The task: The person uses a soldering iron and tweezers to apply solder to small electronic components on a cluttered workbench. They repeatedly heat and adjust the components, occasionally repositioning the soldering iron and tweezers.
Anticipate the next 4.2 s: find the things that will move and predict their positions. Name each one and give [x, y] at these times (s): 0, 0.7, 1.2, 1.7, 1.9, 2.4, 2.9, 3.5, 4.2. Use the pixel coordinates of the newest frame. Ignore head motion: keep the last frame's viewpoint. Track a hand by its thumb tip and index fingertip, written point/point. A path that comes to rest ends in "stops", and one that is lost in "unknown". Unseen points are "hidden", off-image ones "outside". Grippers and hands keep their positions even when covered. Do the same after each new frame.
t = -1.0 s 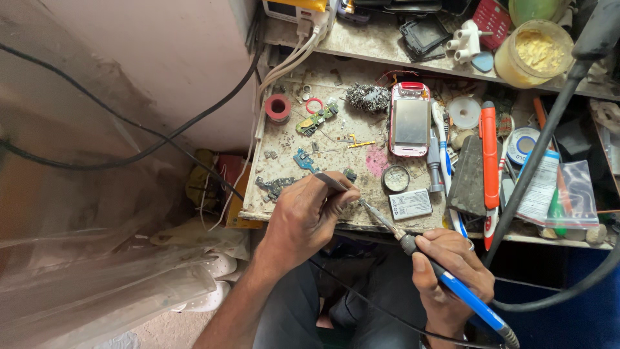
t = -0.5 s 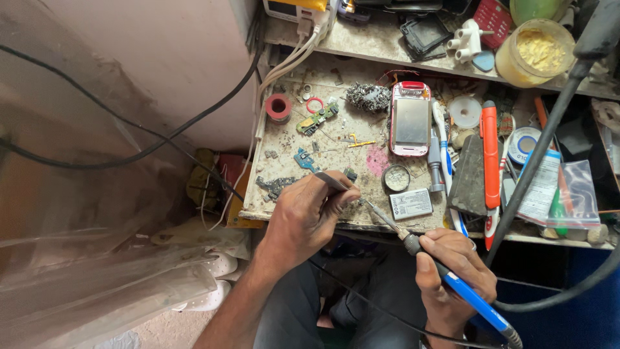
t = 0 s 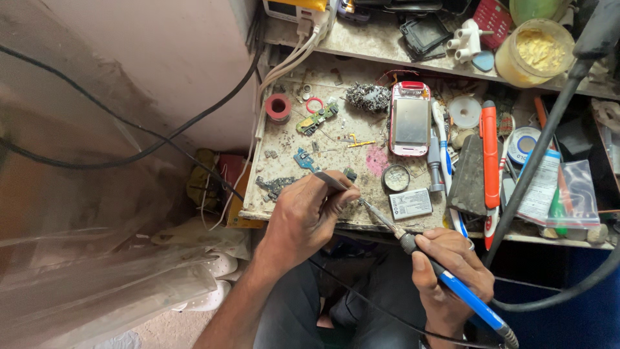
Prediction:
blue-handled soldering iron: [438, 271] [442, 271] [439, 272] [438, 272] [440, 272] [450, 278] [459, 294] [481, 347] outside
metal tweezers: [334, 183] [335, 182] [334, 184] [336, 184] [336, 184] [331, 185] [318, 185] [332, 208] [332, 258]
left hand: [351, 196]/[346, 185] [352, 194]/[347, 183] [352, 194]/[345, 184] [354, 197]/[346, 185] [353, 196]/[346, 184] [353, 194]/[344, 187] [344, 197]/[339, 183] [336, 211]/[317, 204] outside
right hand: [417, 249]/[423, 238] [421, 249]/[427, 238] [420, 252]/[423, 240] [417, 251]/[423, 241] [420, 252]/[425, 241] [429, 259]/[432, 244] [435, 275]/[444, 251] [446, 326]/[469, 307] [360, 343]/[369, 341]

